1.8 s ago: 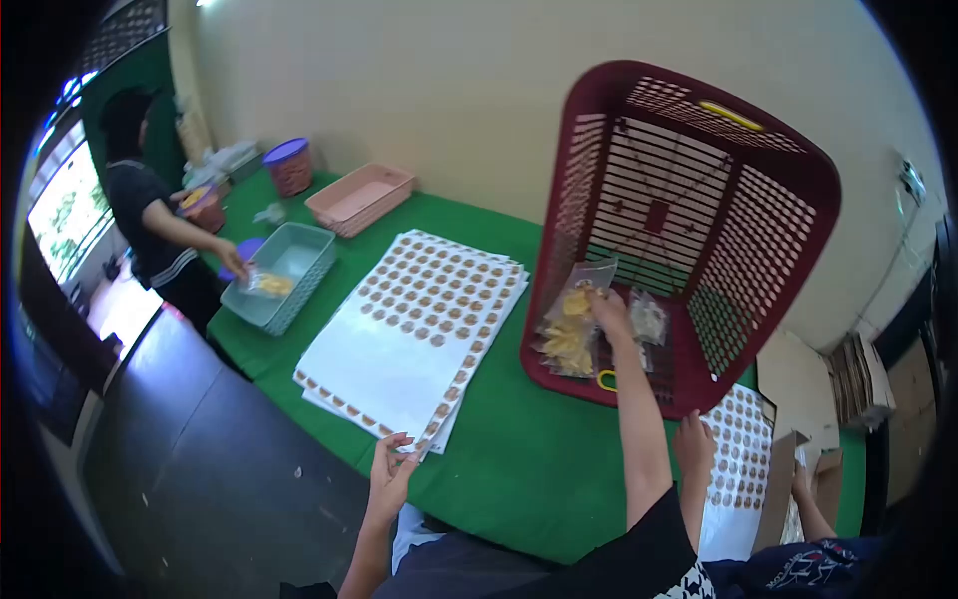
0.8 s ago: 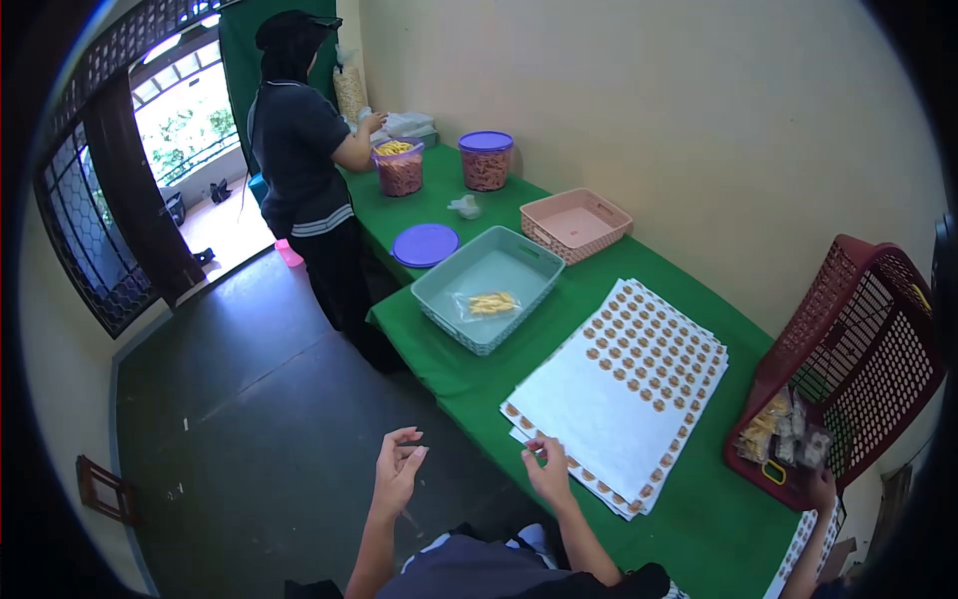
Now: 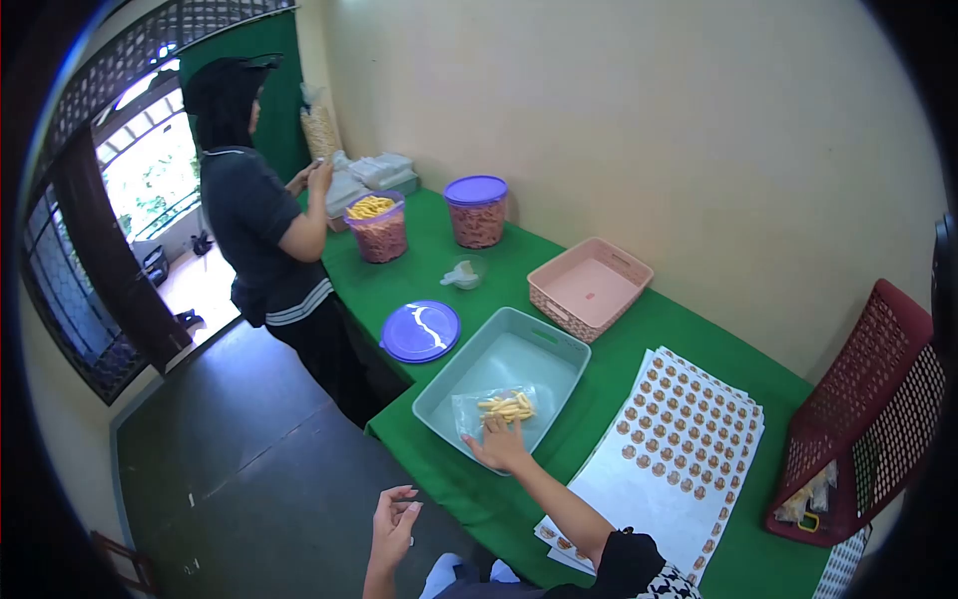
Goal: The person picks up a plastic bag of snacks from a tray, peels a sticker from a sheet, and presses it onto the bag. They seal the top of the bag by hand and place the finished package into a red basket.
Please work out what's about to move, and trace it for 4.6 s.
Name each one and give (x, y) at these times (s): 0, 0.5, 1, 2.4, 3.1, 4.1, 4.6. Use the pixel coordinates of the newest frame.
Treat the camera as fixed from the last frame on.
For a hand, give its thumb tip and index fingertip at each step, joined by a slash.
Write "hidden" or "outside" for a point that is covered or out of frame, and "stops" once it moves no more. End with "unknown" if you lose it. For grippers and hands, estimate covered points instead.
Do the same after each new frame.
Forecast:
clear zip bag of yellow snack sticks: (500, 407) (502, 401) (544, 466) (659, 528) (666, 547) (666, 530) (709, 531)
round brown logo sticker: (699, 493) (699, 493) (699, 493) (699, 493) (699, 493) (705, 490) (753, 538)
left hand: (417, 507)/(409, 491) (454, 441)/(454, 421) (503, 474)/(529, 441) (660, 537)/(648, 513) (666, 556)/(655, 532) (666, 539)/(658, 517) (714, 547)/(711, 521)
right hand: (466, 436)/(486, 427) (475, 444)/(494, 419) (533, 510)/(557, 483) (682, 517)/(701, 502) (687, 522)/(709, 501) (688, 517)/(713, 493) (763, 551)/(779, 542)

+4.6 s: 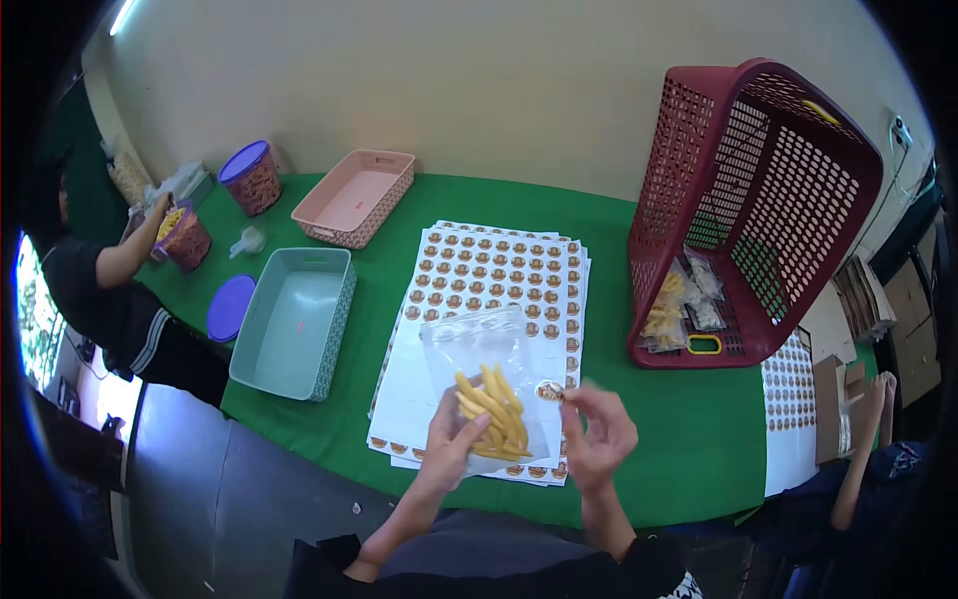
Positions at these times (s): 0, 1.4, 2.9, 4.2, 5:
clear zip bag of yellow snack sticks: (485, 394) (526, 425) (504, 445) (537, 395) (518, 444)
round brown logo sticker: (549, 391) (518, 445) (503, 460) (536, 401) hidden
left hand: (484, 414)/(475, 381) (503, 434)/(513, 419) (511, 421)/(510, 424) (506, 406)/(490, 368) (523, 421)/(520, 417)
right hand: (560, 408)/(573, 393) (520, 448)/(520, 431) (524, 432)/(512, 403) (574, 400)/(577, 399) (536, 421)/(536, 417)

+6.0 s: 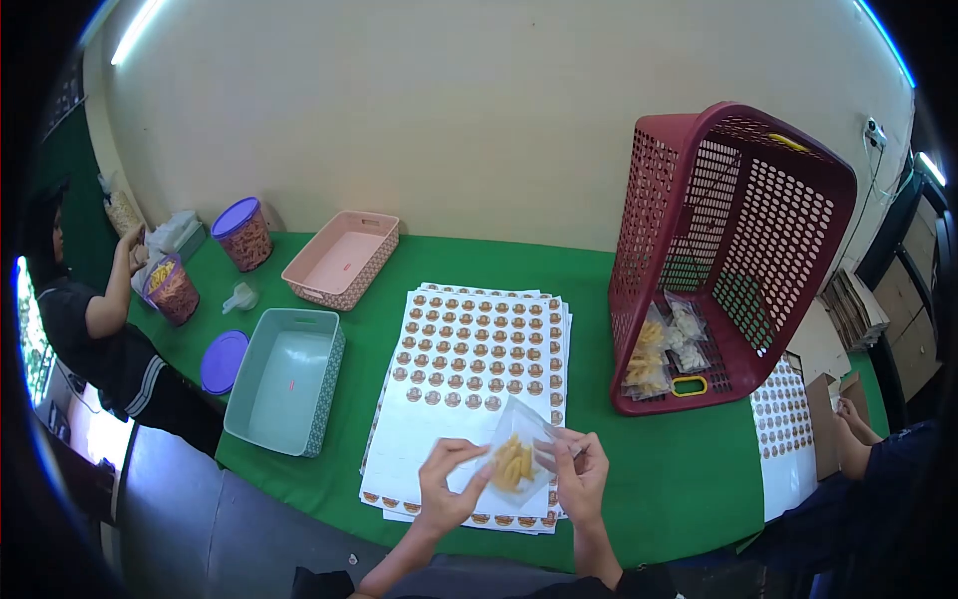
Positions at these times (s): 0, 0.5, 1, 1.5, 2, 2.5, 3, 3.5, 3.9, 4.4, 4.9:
clear zip bag of yellow snack sticks: (516, 454) (496, 504) (491, 478) (509, 467) (508, 457) (530, 429) (487, 476) (487, 503) (507, 459) (533, 430) (529, 454)
round brown logo sticker: hidden (495, 520) (502, 500) (509, 480) (507, 465) (521, 438) hidden hidden hidden hidden (532, 460)
left hand: (492, 471)/(482, 446) (494, 485)/(500, 480) (471, 461)/(468, 466) (510, 493)/(502, 474) (491, 466)/(499, 473) (500, 447)/(481, 423) (480, 452)/(495, 454) (478, 460)/(478, 459) (500, 456)/(489, 450) (510, 470)/(477, 420) (522, 468)/(520, 447)
right hand: (550, 455)/(553, 446) (507, 485)/(512, 477) (520, 483)/(524, 484) (549, 433)/(547, 431) (512, 455)/(509, 457) (524, 437)/(532, 407) (508, 444)/(525, 422) (520, 454)/(491, 462) (533, 434)/(514, 441) (531, 445)/(538, 427) (531, 463)/(543, 443)

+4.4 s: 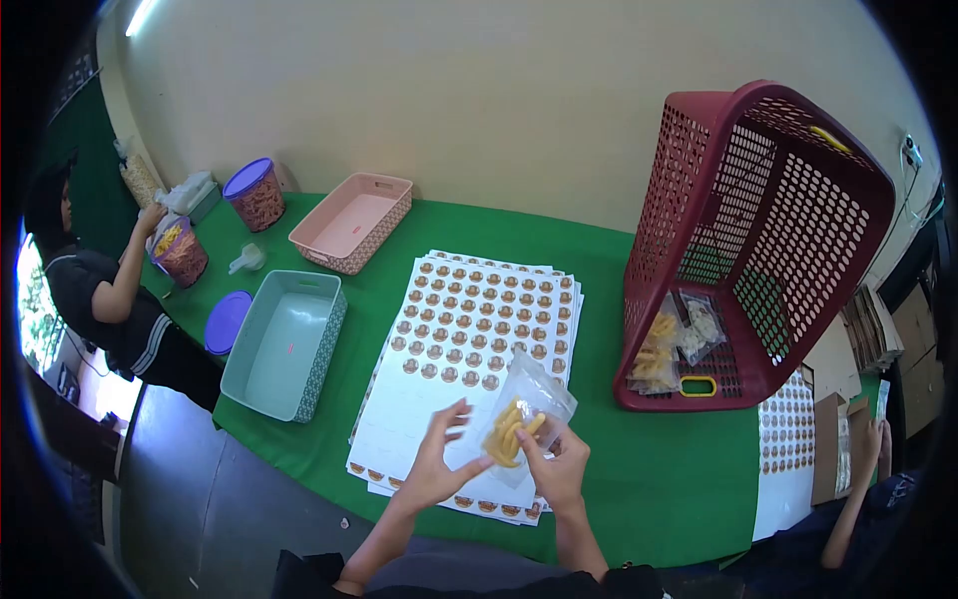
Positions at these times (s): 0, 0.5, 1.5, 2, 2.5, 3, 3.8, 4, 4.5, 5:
clear zip bag of yellow snack sticks: (522, 421) (515, 446) (677, 318) (663, 325) (663, 325) (663, 325) hidden hidden hidden hidden
round brown logo sticker: (491, 382) (491, 382) (491, 382) (491, 382) (491, 382) (491, 382) (456, 450) (461, 458) (491, 475) (519, 464)
left hand: (491, 462)/(463, 405) (505, 462)/(506, 438) (422, 445)/(417, 426) (450, 455)/(444, 436) unknown
right hand: (518, 438)/(528, 418) (515, 457)/(531, 436) (679, 309)/(686, 314) (653, 371)/(666, 362) (481, 417)/(491, 397) (479, 418)/(489, 395) (470, 490)/(461, 463) (472, 492)/(471, 471) (496, 473)/(499, 475) (532, 470)/(528, 464)

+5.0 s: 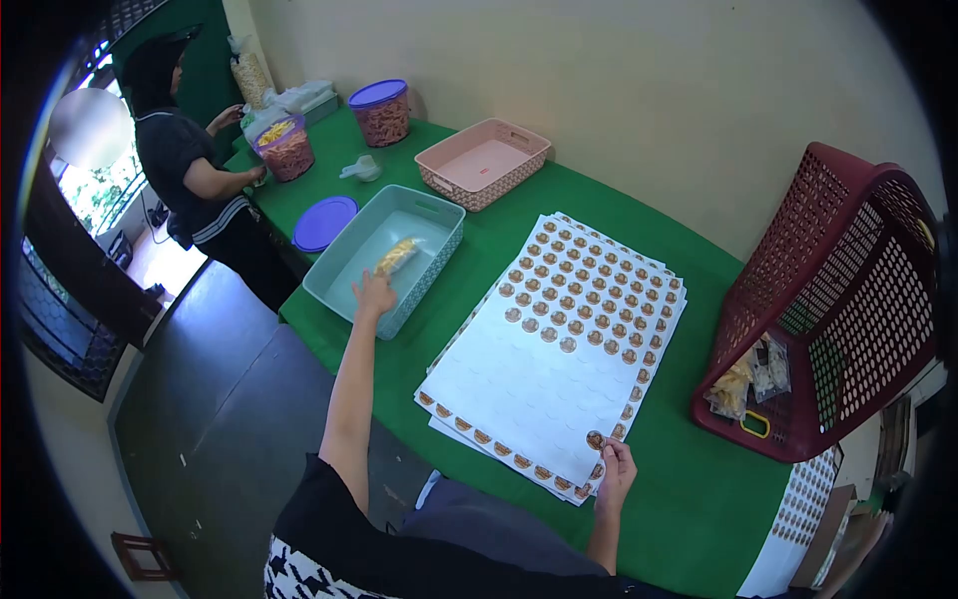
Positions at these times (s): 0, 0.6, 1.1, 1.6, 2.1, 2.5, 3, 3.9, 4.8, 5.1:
clear zip bag of yellow snack sticks: (395, 261) (565, 426) (596, 389) (597, 400) (603, 404) (607, 406) (618, 408) (615, 434) stops
round brown logo sticker: (594, 440) (600, 457) (593, 447) (585, 435) (579, 424) (575, 428) (576, 425) (577, 429) stops
left hand: (390, 295)/(391, 286) (514, 421)/(540, 376) (474, 382)/(539, 366) (565, 435)/(556, 395) (573, 451)/(565, 403) (570, 441)/(564, 410) (571, 440)/(564, 412) (577, 447)/(568, 415) stops
right hand: (607, 449)/(605, 442) (594, 452)/(632, 414) (593, 440)/(640, 413) (618, 445)/(599, 428) (615, 435)/(589, 421) (605, 437)/(587, 423) (571, 454)/(582, 424) unknown

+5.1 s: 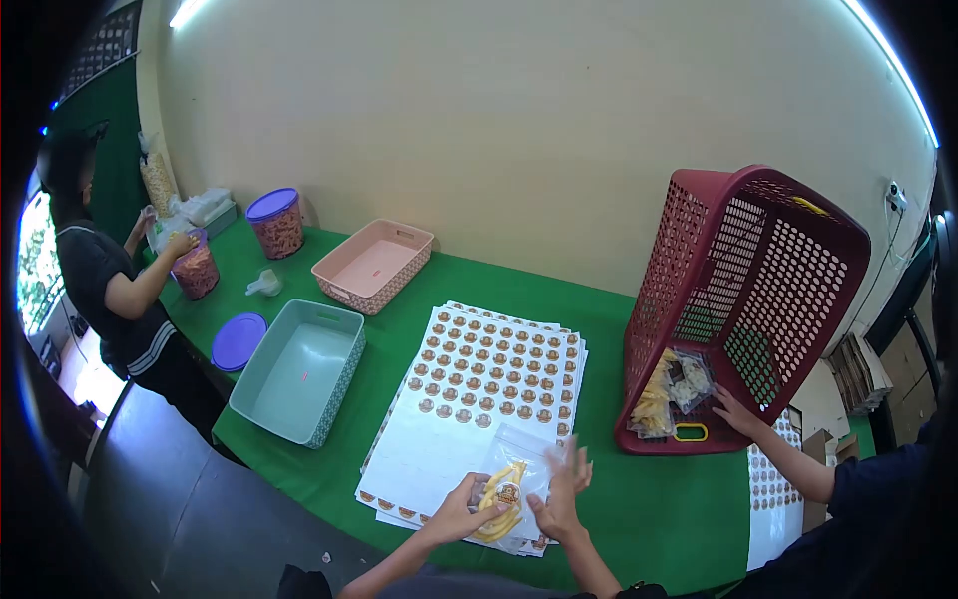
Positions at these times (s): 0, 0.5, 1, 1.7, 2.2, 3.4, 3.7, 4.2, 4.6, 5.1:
clear zip bag of yellow snack sticks: (510, 487) (495, 509) (501, 518) (484, 508) (502, 462) (513, 499) (523, 487) (500, 518) stops
round brown logo sticker: (507, 494) (507, 509) (506, 526) (483, 515) hidden hidden hidden (503, 527) stops
left hand: (507, 507)/(494, 484) (485, 481)/(483, 467) (506, 499)/(502, 497) (482, 477)/(475, 479) (515, 508)/(503, 462) (502, 498)/(507, 490) (492, 482)/(476, 446) (502, 500)/(508, 492) (501, 502)/(494, 501) (501, 500)/(499, 485)
right hand: (513, 501)/(523, 467) (490, 513)/(489, 499) (517, 492)/(512, 488) (517, 488)/(519, 485) (514, 494)/(518, 481) (538, 491)/(538, 493) (541, 486)/(546, 487) (519, 498)/(541, 472) (518, 496)/(525, 495) (534, 481)/(539, 484)

